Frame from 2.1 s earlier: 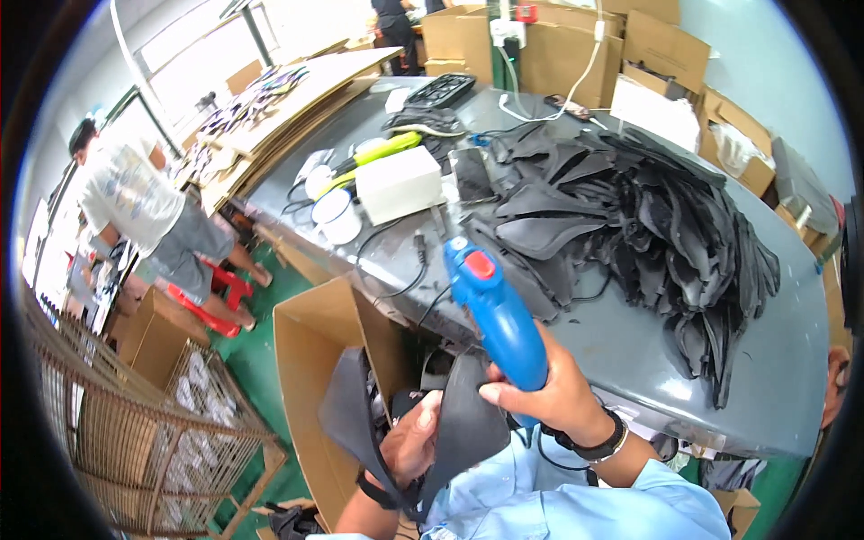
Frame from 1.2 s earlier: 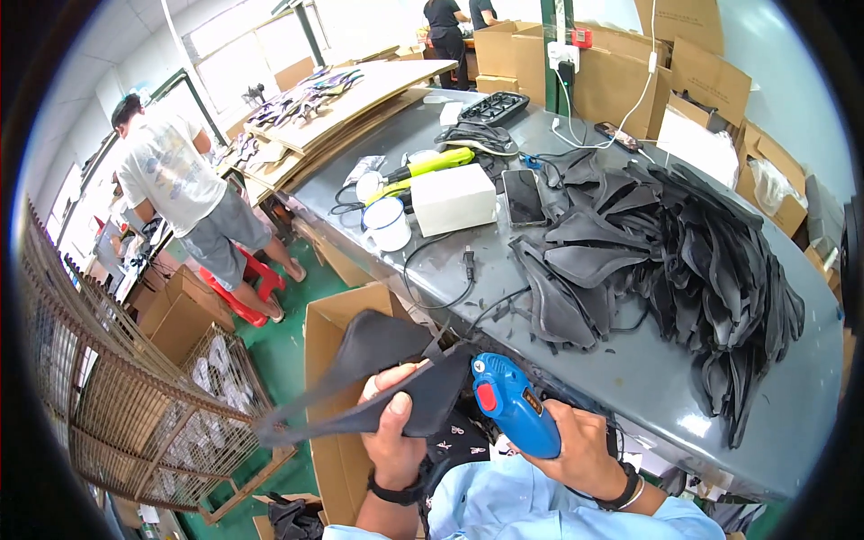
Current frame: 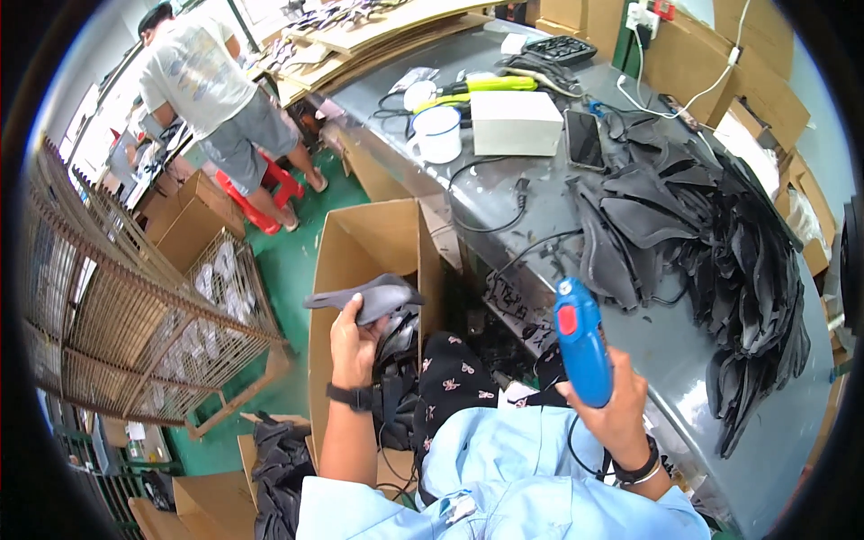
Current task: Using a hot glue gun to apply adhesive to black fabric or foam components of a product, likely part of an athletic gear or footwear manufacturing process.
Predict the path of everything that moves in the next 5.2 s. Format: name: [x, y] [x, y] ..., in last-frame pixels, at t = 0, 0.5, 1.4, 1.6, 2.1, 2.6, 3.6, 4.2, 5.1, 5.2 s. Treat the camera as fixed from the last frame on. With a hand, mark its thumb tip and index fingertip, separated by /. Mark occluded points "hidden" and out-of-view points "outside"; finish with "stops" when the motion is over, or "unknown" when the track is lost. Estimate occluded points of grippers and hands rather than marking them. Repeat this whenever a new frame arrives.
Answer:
blue electric cutter with red button: [581, 340] [559, 345] [600, 349] [600, 342] [598, 340] [633, 328] [531, 364] [588, 294] [554, 359] [552, 360]
black forked fabric piece: [653, 209] [653, 209] [653, 209] [673, 220] [689, 216] [693, 202] [534, 274] [551, 372] [448, 359] [445, 358]
left hand: [355, 296]/[361, 294] [487, 271]/[496, 277] [613, 209]/[587, 188] [631, 217]/[606, 201] [657, 195]/[646, 188] [663, 200]/[657, 187] [477, 304]/[474, 272] [536, 350]/[540, 314] [414, 331]/[446, 257] [412, 331]/[443, 257]
right hand: [561, 391]/[598, 352] [553, 392]/[589, 351] [582, 392]/[621, 362] [580, 387]/[619, 356] [577, 385]/[616, 355] [601, 368]/[641, 345] [536, 409]/[562, 368] [556, 371]/[602, 316] [534, 413]/[583, 366] [533, 415]/[583, 368]

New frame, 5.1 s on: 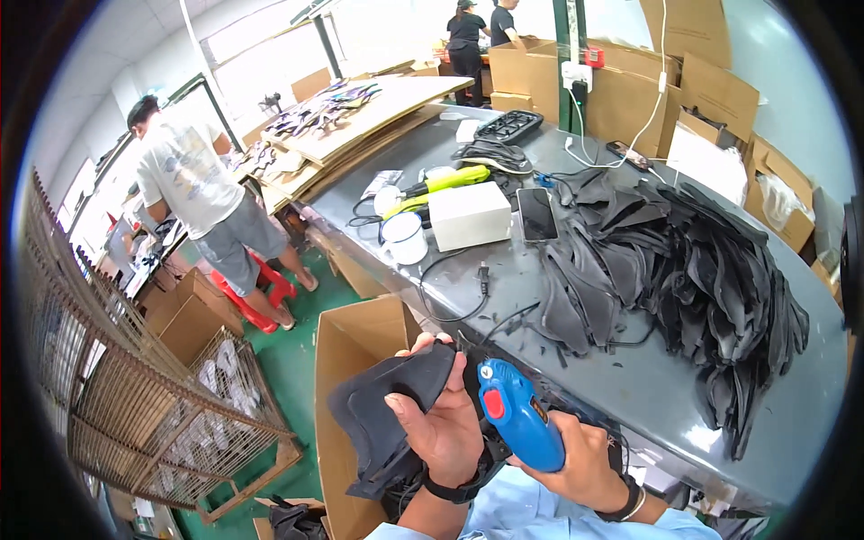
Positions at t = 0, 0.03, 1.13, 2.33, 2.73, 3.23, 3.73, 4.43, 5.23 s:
blue electric cutter with red button: [518, 414] [517, 415] [513, 422] [504, 434] [505, 437] [521, 400] [515, 418] [507, 429] [492, 447]
black forked fabric piece: [389, 412] [388, 411] [370, 398] [381, 347] [410, 392] [419, 409] [402, 443] [372, 453] [315, 425]
left hand: [386, 403]/[406, 348] [384, 403]/[403, 348] [435, 380]/[426, 346] [459, 400]/[467, 370] [502, 396]/[501, 371] [501, 442]/[512, 390] [408, 385]/[398, 358] [443, 404]/[442, 376] [436, 421]/[446, 400]
right hand: [510, 462]/[545, 416] [510, 464]/[545, 418] [529, 463]/[545, 422] [526, 473]/[538, 430] [506, 492]/[529, 435] [518, 460]/[539, 409] [520, 469]/[543, 422] [528, 470]/[537, 425] [527, 478]/[526, 443]

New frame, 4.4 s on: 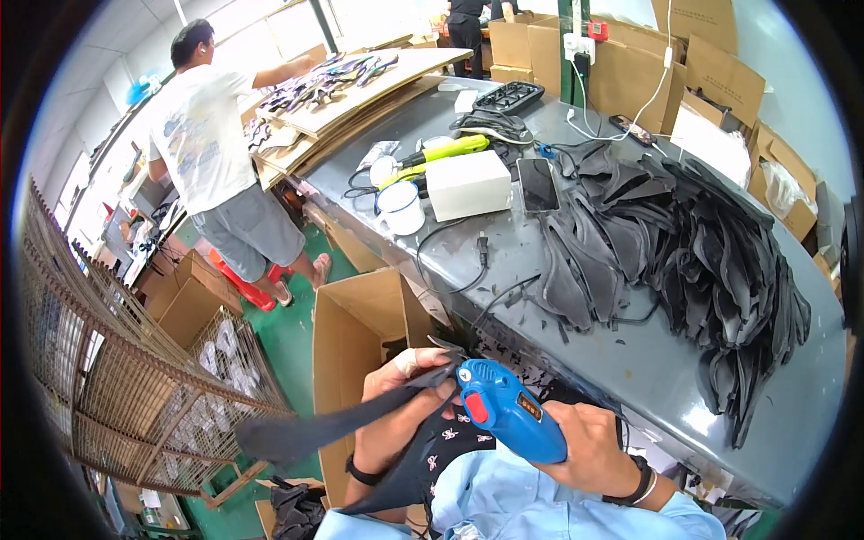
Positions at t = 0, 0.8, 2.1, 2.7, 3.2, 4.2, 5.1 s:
blue electric cutter with red button: [509, 409] [493, 427] [497, 417] [493, 412] [493, 430] [526, 386] [507, 407]
black forked fabric piece: [367, 435] [309, 405] [404, 407] [401, 415] [423, 403] [389, 357] [367, 348]
left hand: [442, 382]/[442, 352] [436, 400]/[446, 377] [394, 377]/[363, 343] [420, 379]/[405, 351] [441, 407]/[455, 373] [376, 387]/[393, 355] [422, 368]/[406, 345]
right hand: [530, 453]/[541, 405] [529, 460]/[529, 424] [508, 464]/[527, 422] [517, 454]/[524, 414] [516, 469]/[521, 423] [520, 431]/[554, 391] [524, 443]/[537, 406]

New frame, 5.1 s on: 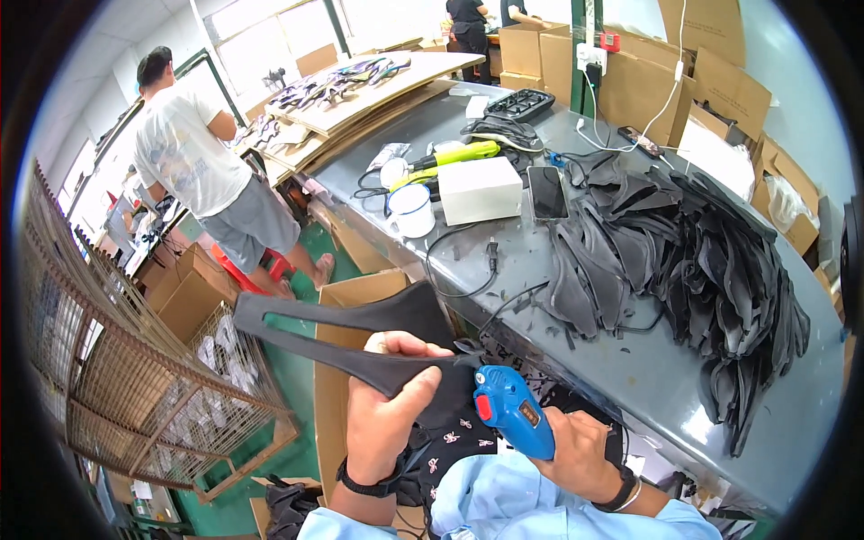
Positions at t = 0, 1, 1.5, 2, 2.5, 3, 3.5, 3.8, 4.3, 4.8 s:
blue electric cutter with red button: [512, 410] [537, 396] [629, 345] [628, 338] [534, 399] [516, 409] [553, 353] [600, 304] [542, 376] [517, 406]
black forked fabric piece: [586, 285] [586, 285] [573, 310] [562, 395] [492, 343] [483, 338] [509, 402] [535, 391] [430, 391] [408, 401]
left hand: [433, 369]/[418, 346] [547, 275]/[529, 269] [557, 339]/[552, 338] [523, 392]/[495, 331] [455, 360]/[441, 349] [467, 377]/[451, 368] [491, 401]/[487, 384] [527, 469]/[534, 463] [399, 380]/[427, 329] [392, 397]/[416, 340]
right hand: [527, 446]/[542, 410] [539, 434]/[565, 398] [591, 388]/[630, 363] [605, 389]/[630, 356] [529, 442]/[561, 402] [514, 451]/[548, 414] [531, 419]/[570, 370] [570, 375]/[592, 324] [519, 439]/[565, 380] [502, 461]/[546, 409]

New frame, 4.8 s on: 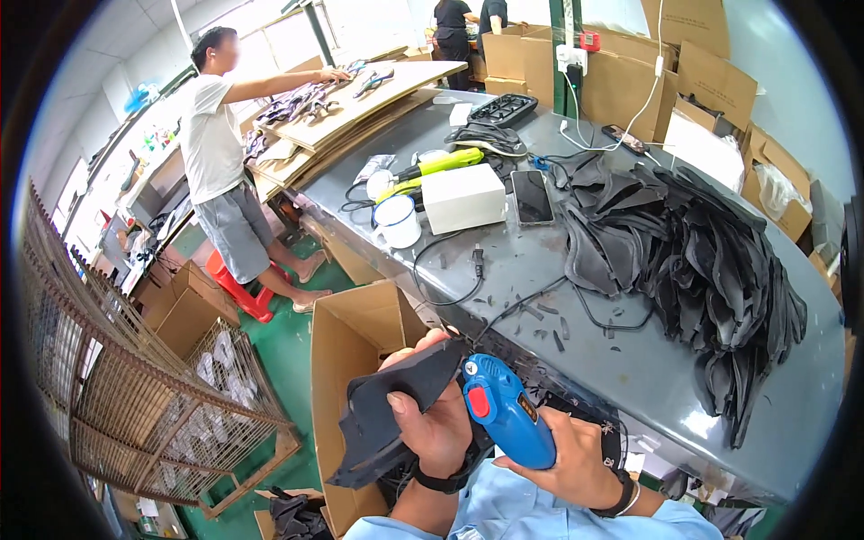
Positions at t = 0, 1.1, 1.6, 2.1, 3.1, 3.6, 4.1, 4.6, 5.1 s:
blue electric cutter with red button: [506, 410] [512, 418] [504, 419] [498, 427] [513, 396] [508, 416] [510, 416] [504, 421] [510, 427]
black forked fabric piece: [391, 409] [368, 418] [360, 421] [348, 349] [426, 385] [435, 401] [392, 443] [388, 449] [331, 430]
left hand: [380, 406]/[402, 350] [412, 384]/[406, 349] [431, 380]/[417, 351] [446, 391]/[456, 370] [509, 444]/[509, 397] [411, 372]/[452, 332] [404, 382]/[394, 355] [427, 390]/[414, 359] [427, 397]/[436, 376]
right hand: [495, 465]/[536, 412] [521, 457]/[541, 418] [504, 465]/[532, 421] [509, 469]/[533, 429] [510, 447]/[540, 394] [517, 473]/[531, 413] [515, 465]/[542, 416] [520, 463]/[534, 417] [534, 462]/[542, 425]

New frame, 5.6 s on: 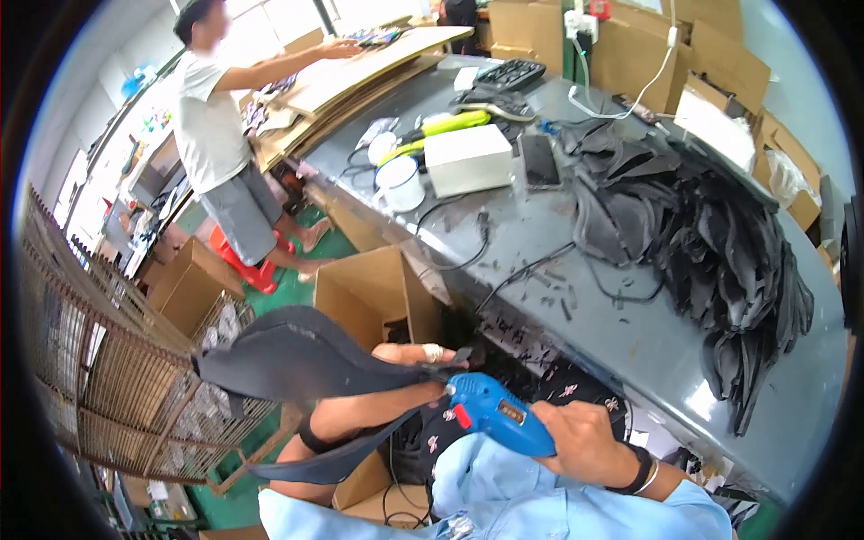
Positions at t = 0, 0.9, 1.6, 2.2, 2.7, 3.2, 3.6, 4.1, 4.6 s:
blue electric cutter with red button: [498, 413] [506, 395] [498, 396] [498, 401] [520, 359] [561, 308] [521, 375] [517, 381] [533, 374]
black forked fabric piece: [313, 385] [387, 380] [400, 409] [393, 396] [464, 411] [475, 369] [395, 345] [366, 324] [398, 323]
left hand: [444, 392]/[457, 363] [377, 337]/[359, 309] [413, 366]/[388, 333] [439, 368]/[436, 340] [494, 429]/[504, 384] [483, 387]/[500, 344] [397, 373]/[398, 335] [392, 352]/[396, 323] [400, 344]/[393, 331]
right hand: [532, 453]/[533, 408] [517, 440]/[537, 398] [504, 448]/[528, 398] [511, 447]/[529, 403] [518, 424]/[545, 366] [532, 381]/[572, 326] [516, 421]/[550, 377] [530, 424]/[548, 382] [533, 419]/[558, 377]

